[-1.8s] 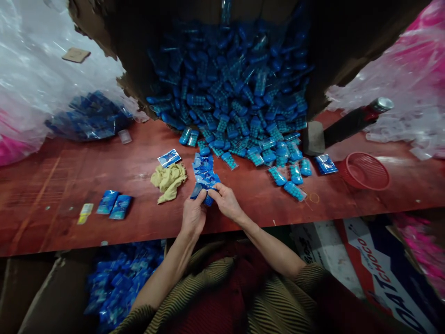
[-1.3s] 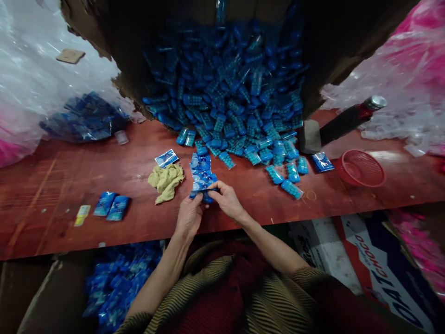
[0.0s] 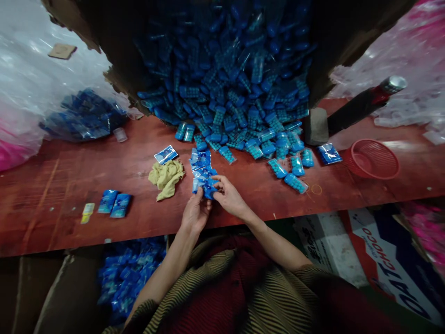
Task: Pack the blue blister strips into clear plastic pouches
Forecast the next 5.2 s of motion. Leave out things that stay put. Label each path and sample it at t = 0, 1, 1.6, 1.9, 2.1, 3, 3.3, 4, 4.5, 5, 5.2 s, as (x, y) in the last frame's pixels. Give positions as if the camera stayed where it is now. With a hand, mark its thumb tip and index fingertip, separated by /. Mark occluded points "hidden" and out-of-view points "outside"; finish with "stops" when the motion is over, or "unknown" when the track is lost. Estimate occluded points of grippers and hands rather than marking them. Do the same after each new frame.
blue blister pack: (227, 155) (228, 154) (228, 183) (227, 183) (225, 186) (225, 190) (224, 190) (218, 194) stops
left hand: (203, 185)/(203, 192) (202, 186)/(203, 194) (202, 185)/(206, 194) (201, 185)/(205, 193) (199, 186)/(204, 193) (197, 185)/(200, 188) (199, 185)/(201, 188) (209, 186)/(209, 187) (208, 185)/(209, 186) (208, 188)/(212, 187) (211, 189)/(216, 186)
right hand: (214, 193)/(210, 179) (227, 159)/(225, 154) (230, 182)/(229, 173) (230, 186)/(230, 176) (228, 189)/(229, 180) (227, 192)/(231, 185) (228, 193)/(230, 186) (219, 203)/(215, 193) (221, 198)/(225, 190) (220, 204)/(221, 189) (219, 206)/(223, 178)

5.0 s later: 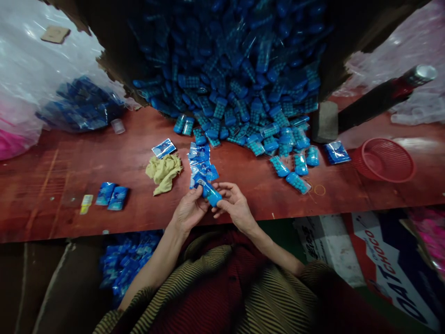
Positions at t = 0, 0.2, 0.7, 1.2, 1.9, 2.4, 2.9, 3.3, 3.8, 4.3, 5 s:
blue printed plastic pouch: (207, 190) (209, 191) (213, 193) (215, 194) (216, 193) (217, 193) (214, 194) (214, 191) (208, 195) (199, 202) (195, 209)
blue blister pack: (211, 194) (212, 194) (215, 197) (217, 197) (217, 194) (218, 193) (216, 195) (215, 192) (209, 196) (200, 204) (196, 210)
left hand: (205, 185)/(209, 184) (208, 186)/(212, 183) (216, 191)/(219, 189) (218, 193)/(221, 196) (218, 189)/(222, 193) (223, 193)/(229, 197) (219, 193)/(225, 199) (217, 193)/(219, 194) (209, 195)/(212, 194) (188, 198)/(196, 198) (184, 204)/(186, 202)
right hand: (215, 202)/(218, 186) (215, 204)/(220, 175) (217, 209)/(214, 180) (218, 209)/(215, 180) (219, 203)/(214, 180) (220, 203)/(214, 182) (217, 204)/(212, 189) (217, 201)/(214, 191) (209, 206)/(210, 193) (196, 213)/(197, 198) (191, 220)/(194, 198)

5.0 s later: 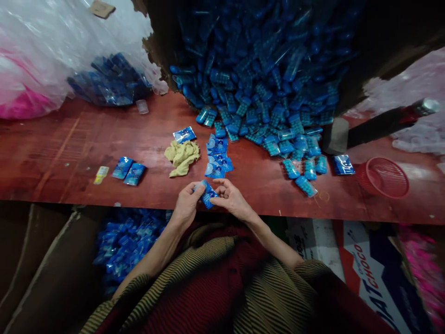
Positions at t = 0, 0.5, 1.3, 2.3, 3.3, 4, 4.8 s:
blue printed plastic pouch: (208, 195) (124, 174) stops
blue blister pack: (209, 197) (124, 174) stops
blue printed plastic pouch: hidden (215, 170) (215, 170) (224, 178) (220, 184) (224, 185) (221, 182)
blue blister pack: (306, 186) (306, 186) (306, 186) (306, 186) (268, 174) (261, 165) (248, 172)
blue blister pack: (290, 169) (290, 169) (290, 169) (290, 169) (274, 161) (266, 155) (266, 155)
right hand: (209, 200)/(212, 183) (215, 175)/(214, 164) (220, 173)/(218, 166) (227, 175)/(226, 179) (269, 176)/(269, 170) (226, 176)/(226, 185) (250, 169)/(249, 162)

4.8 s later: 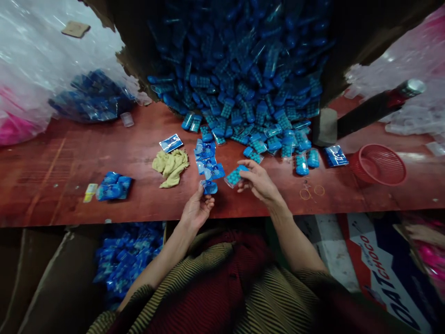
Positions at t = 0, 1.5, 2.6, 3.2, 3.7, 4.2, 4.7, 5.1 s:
blue printed plastic pouch: (209, 187) (204, 187) (209, 189) (213, 190) (216, 190) (218, 195) (216, 189) (143, 182)
blue blister pack: (236, 175) (219, 195) (217, 195) (217, 196) (219, 195) (220, 197) (217, 190) (143, 182)
left hand: (204, 187)/(205, 190) (207, 181)/(206, 184) (214, 184)/(213, 186) (219, 188)/(223, 188) (222, 195)/(230, 193) (229, 197)/(233, 206) (223, 191)/(226, 191) (141, 182)/(159, 184)
right hand: (237, 172)/(236, 164) (220, 202)/(224, 192) (223, 203)/(224, 191) (219, 210)/(226, 173) (220, 212)/(222, 175) (221, 214)/(219, 180) (222, 200)/(218, 183) (218, 188)/(215, 177)

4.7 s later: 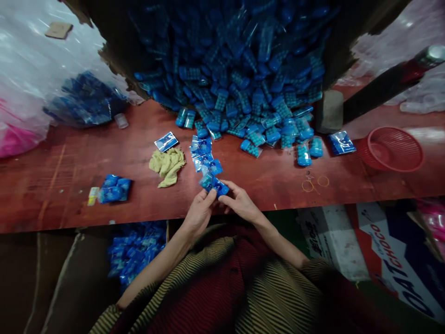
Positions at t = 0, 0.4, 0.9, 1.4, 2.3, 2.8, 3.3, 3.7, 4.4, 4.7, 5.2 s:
blue printed plastic pouch: (214, 186) (141, 183) (132, 176) stops
blue blister pack: (216, 186) (141, 183) (132, 176) stops
blue printed plastic pouch: hidden (213, 169) (213, 169) (213, 169) (222, 172) (217, 179) (217, 179) (214, 179) (211, 177) stops
blue blister pack: (251, 148) (251, 148) (251, 148) (251, 148) (251, 148) (251, 148) (251, 148) (251, 148) (232, 159) (226, 166) (223, 171)
left hand: (217, 189)/(222, 188) (135, 185)/(154, 185) (161, 163)/(157, 155) (190, 175)/(185, 165) (202, 174)/(204, 179) (205, 173)/(206, 176) (211, 171)/(212, 174) (210, 172)/(210, 175) (205, 174)/(207, 176) (206, 172)/(207, 177) (203, 173)/(204, 172)
right hand: (218, 198)/(215, 181) (214, 186)/(211, 175) (165, 175)/(160, 165) (211, 171)/(207, 164) (213, 177)/(214, 168) (210, 169)/(211, 176) (217, 166)/(221, 178) (227, 155)/(227, 158) (235, 151)/(233, 143) (234, 162)/(233, 154) (232, 175)/(232, 163)

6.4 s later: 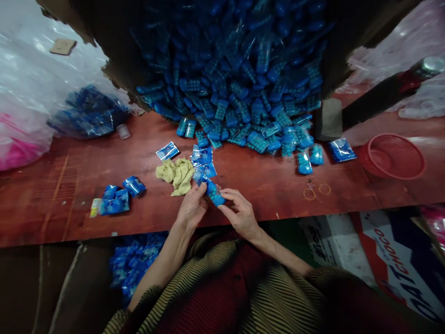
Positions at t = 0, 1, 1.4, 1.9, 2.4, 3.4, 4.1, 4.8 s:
blue printed plastic pouch: (207, 186) (217, 195) (220, 196) (221, 200) (221, 197) (220, 196) (221, 199) (218, 196)
blue blister pack: (215, 194) (220, 203) (223, 203) (224, 204) (224, 200) (221, 198) (222, 200) (218, 197)
left hand: (208, 181)/(209, 184) (216, 198)/(224, 194) (221, 205)/(230, 201) (224, 208)/(233, 206) (228, 203)/(235, 199) (227, 199)/(233, 201) (227, 203)/(234, 204) (223, 200)/(230, 198)
right hand: (220, 206)/(218, 196) (219, 224)/(218, 179) (226, 227)/(217, 182) (229, 228)/(217, 184) (232, 216)/(221, 180) (227, 215)/(216, 186) (228, 220)/(218, 186) (226, 202)/(219, 183)

